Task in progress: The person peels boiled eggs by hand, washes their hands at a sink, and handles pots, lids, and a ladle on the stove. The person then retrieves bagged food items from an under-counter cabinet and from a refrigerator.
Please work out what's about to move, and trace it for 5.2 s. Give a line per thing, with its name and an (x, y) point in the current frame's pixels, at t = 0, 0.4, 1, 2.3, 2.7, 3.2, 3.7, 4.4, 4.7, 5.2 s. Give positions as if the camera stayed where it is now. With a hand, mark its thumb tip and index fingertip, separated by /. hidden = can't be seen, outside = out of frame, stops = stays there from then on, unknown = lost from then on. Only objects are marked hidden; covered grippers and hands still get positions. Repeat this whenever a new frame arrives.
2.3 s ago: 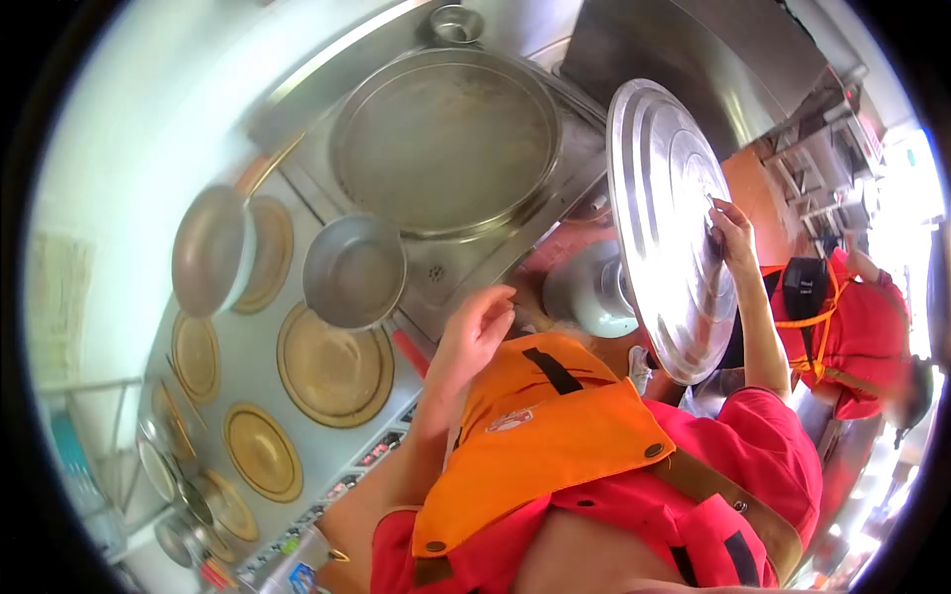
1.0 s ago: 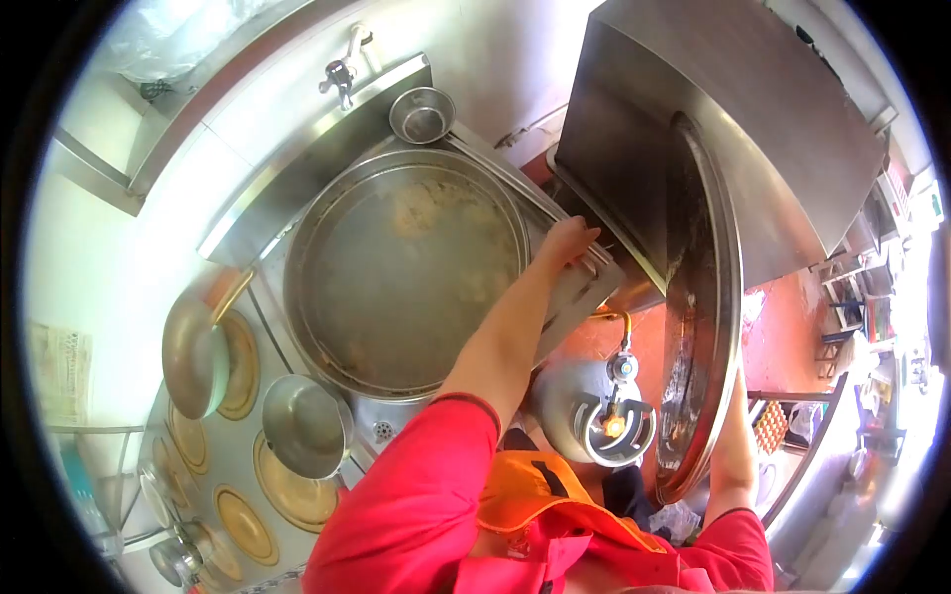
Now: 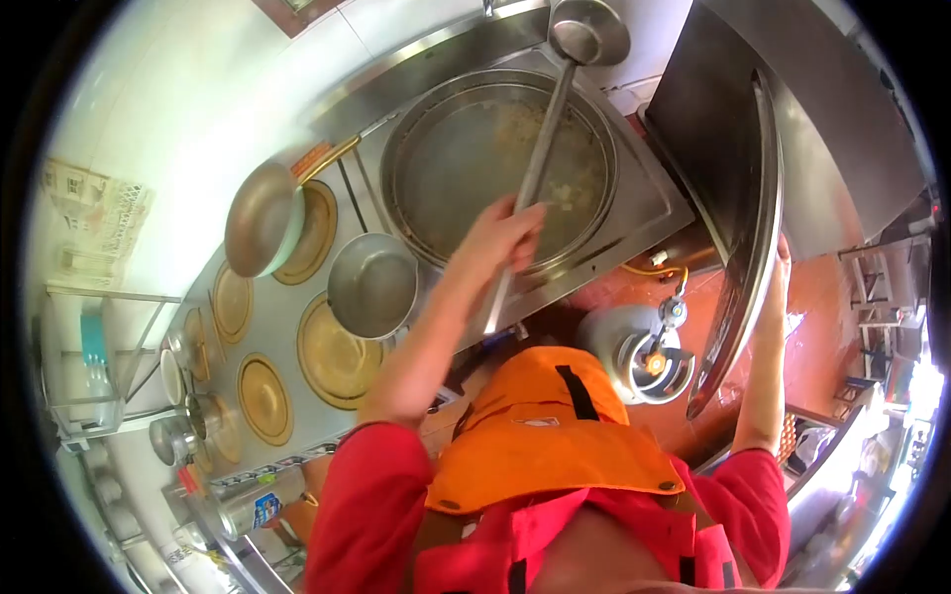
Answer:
large round steel pot lid: (752, 252) (703, 241) (701, 237) (680, 225) (660, 221) (636, 222) (624, 223) (637, 226) stops
long-handled steel ladle: (553, 126) (452, 217) (407, 182) (442, 246) (368, 307) (318, 404) (318, 427) (327, 425) (324, 423) (319, 401)
left hand: (546, 210)/(537, 222) (405, 294)/(397, 295) (375, 249)/(365, 250) (420, 326)/(438, 321) (358, 405)/(381, 393) (336, 489)/(350, 475) (346, 500)/(357, 488) (355, 499)/(361, 485) (362, 495)/(360, 478) (366, 497)/(349, 477)
right hand: (763, 232)/(756, 227) (738, 226)/(735, 221) (735, 222)/(732, 216) (714, 209)/(712, 204) (693, 205)/(691, 198) (666, 203)/(665, 196) (656, 204)/(656, 197) (669, 207)/(668, 202) stops

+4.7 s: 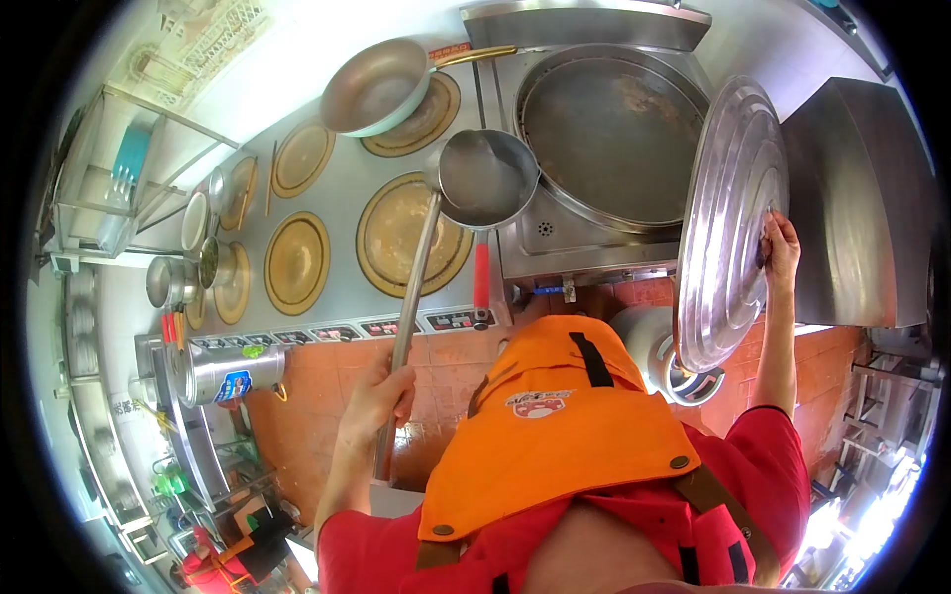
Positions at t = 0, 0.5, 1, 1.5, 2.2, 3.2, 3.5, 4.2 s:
large round steel pot lid: (733, 226) (731, 221) (733, 219) (733, 221) (633, 139) (616, 127) stops
long-handled steel ladle: (421, 264) (417, 245) (428, 222) (595, 111) (601, 74) (734, 112) (742, 104) (681, 69)
left hand: (412, 371)/(413, 353) (407, 378)/(395, 350) (416, 362)/(408, 335) (553, 194)/(573, 197) (581, 179)/(585, 179) (706, 236)/(705, 223) (647, 243)/(647, 243) (498, 271)/(480, 275)
right hand: (770, 217)/(769, 212) (768, 211)/(767, 207) (769, 209)/(769, 204) (774, 207)/(775, 204) (634, 105)/(635, 96) (726, 149)/(723, 148) (744, 136)/(741, 136) (736, 137)/(729, 135)

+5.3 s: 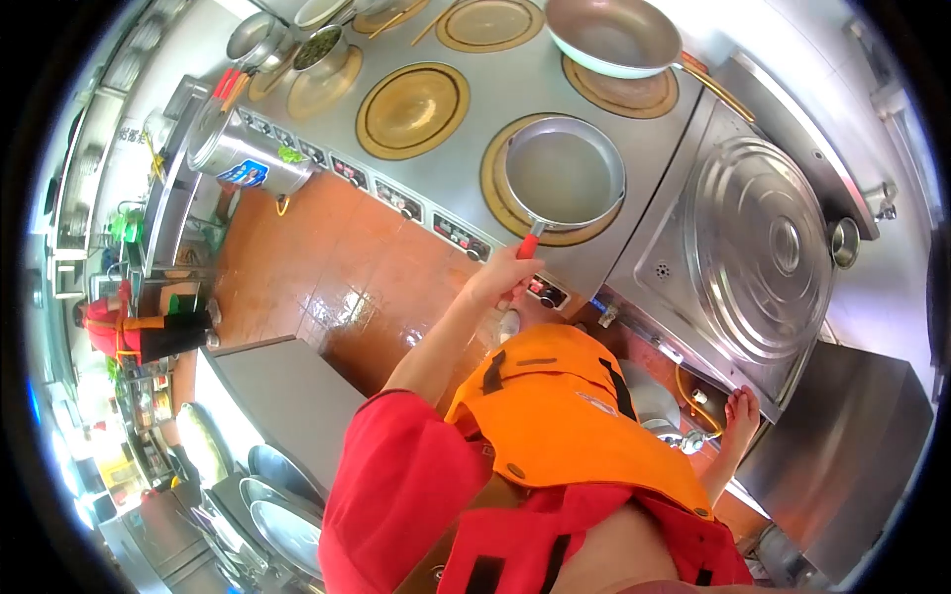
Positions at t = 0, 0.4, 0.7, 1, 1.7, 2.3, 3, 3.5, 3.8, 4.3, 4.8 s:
small saucepan with red handle: (565, 174) (543, 170) stops
left hand: (541, 263)/(531, 266) (520, 260)/(511, 261) (515, 249)/(517, 257) (394, 297)/(404, 300) (208, 266)/(211, 265) (199, 270)/(202, 271) (174, 200)/(176, 204) (188, 187)/(189, 185) (198, 181)/(201, 180) (238, 216)/(242, 215) (260, 214)/(264, 213)
right hand: (744, 396)/(743, 387) (732, 401)/(732, 393) (730, 340)/(727, 328) (593, 185)/(584, 169) (209, 144)/(211, 143) (151, 97)/(153, 99) (158, 108)/(162, 107) (173, 154)/(176, 165) (202, 219)/(205, 220) (382, 286)/(384, 286) (466, 249)/(466, 260)

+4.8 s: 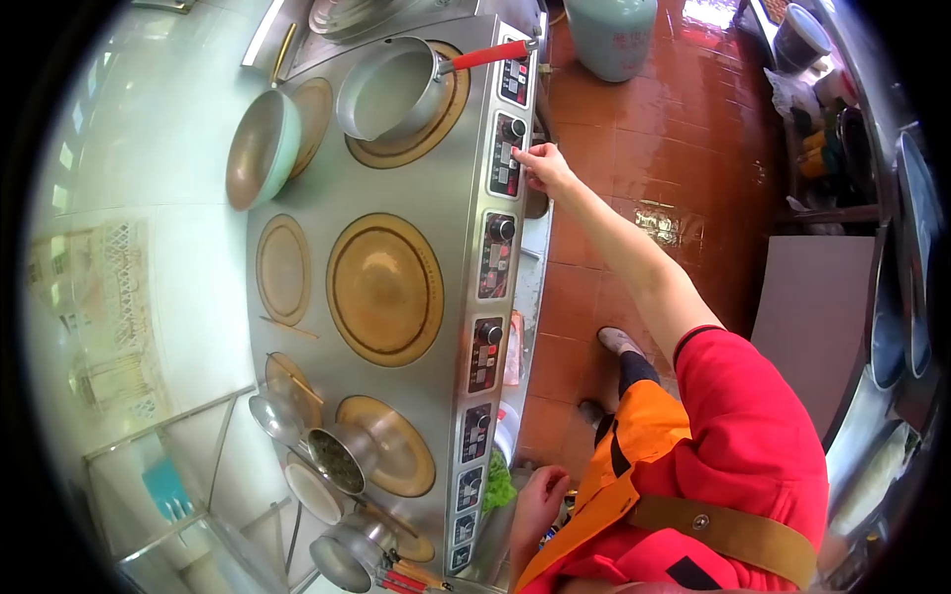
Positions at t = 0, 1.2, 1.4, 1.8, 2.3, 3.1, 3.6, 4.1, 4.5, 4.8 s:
left hand: (566, 480)/(563, 475) (597, 512)/(598, 505) (657, 534)/(658, 527) (713, 559)/(716, 553) (744, 589)/(745, 584) (798, 587)/(799, 583) (835, 562)/(837, 558) unknown
right hand: (511, 151)/(528, 155) (694, 525)/(696, 521) (700, 536)/(703, 532) (670, 569)/(672, 567) (630, 588)/(632, 587) (797, 580)/(796, 578) unknown

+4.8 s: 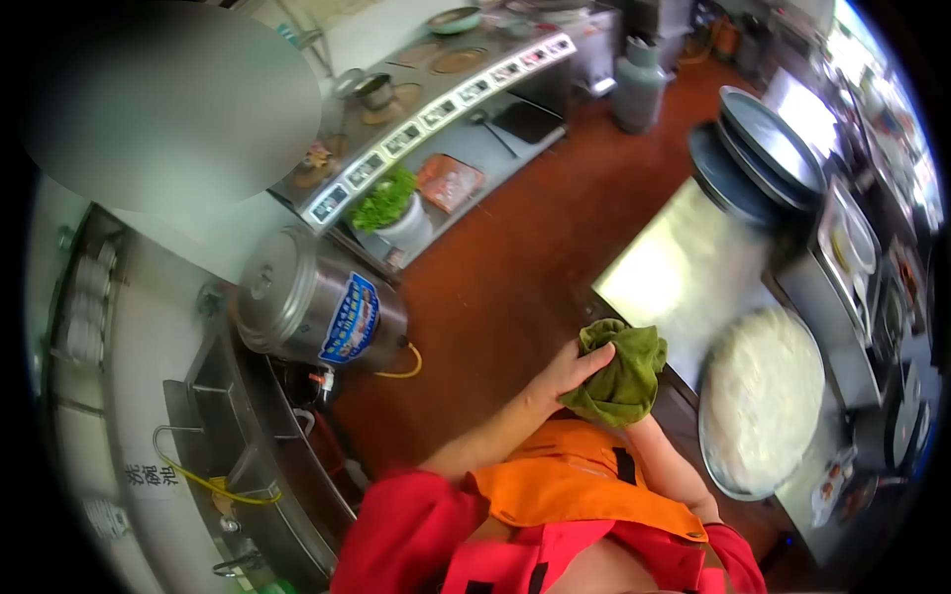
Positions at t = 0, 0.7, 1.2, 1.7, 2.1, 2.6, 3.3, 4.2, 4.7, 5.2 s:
olive green cloth: (617, 373) (415, 218) (377, 110) (354, 139) hidden hidden (356, 138) stops
steel cabinet door: hidden hidden hidden hidden (643, 373) (643, 373) (643, 373) (630, 359) (625, 361) (575, 388)
left hand: (614, 347)/(625, 334) (462, 211)/(455, 209) (388, 103)/(385, 105) (358, 135)/(366, 129) (397, 129)/(409, 123) (404, 247)/(421, 251) (392, 306)/(408, 305) (483, 397)/(489, 385) (584, 487)/(591, 476) (575, 460)/(581, 422)
right hand: (590, 375)/(595, 343) (442, 214)/(434, 207) (453, 128)/(452, 125) (457, 229)/(462, 234) (425, 307)/(433, 310) (376, 516)/(384, 519) (504, 472)/(512, 469) (696, 445)/(696, 432) (700, 446)/(698, 437) (544, 519)/(538, 523)

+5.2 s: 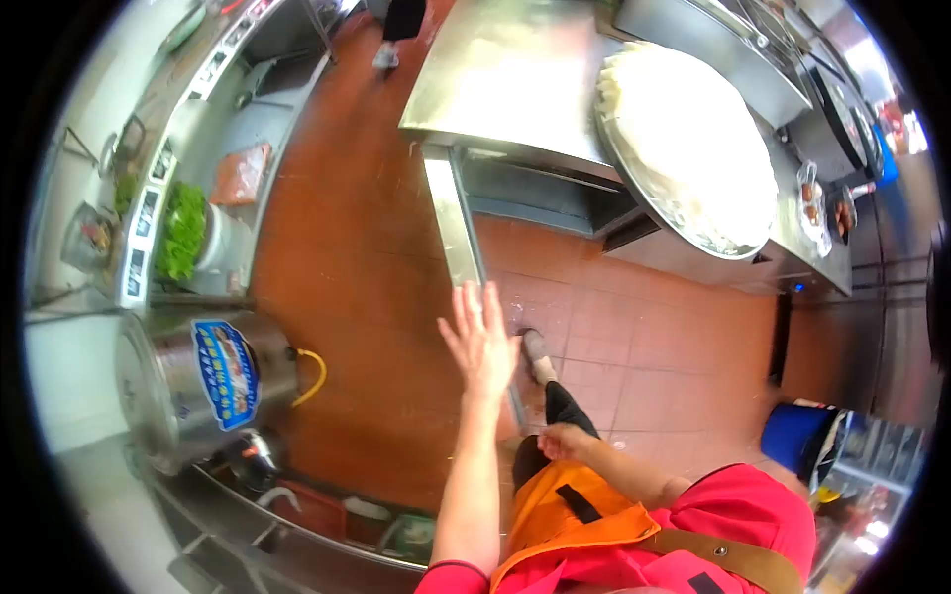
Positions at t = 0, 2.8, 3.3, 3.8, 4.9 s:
steel cabinet door: (468, 267) (396, 240) (396, 240) (396, 240) (378, 245)
plastic bag of pale noodles: hidden (502, 133) (502, 133) (502, 133) (508, 275)

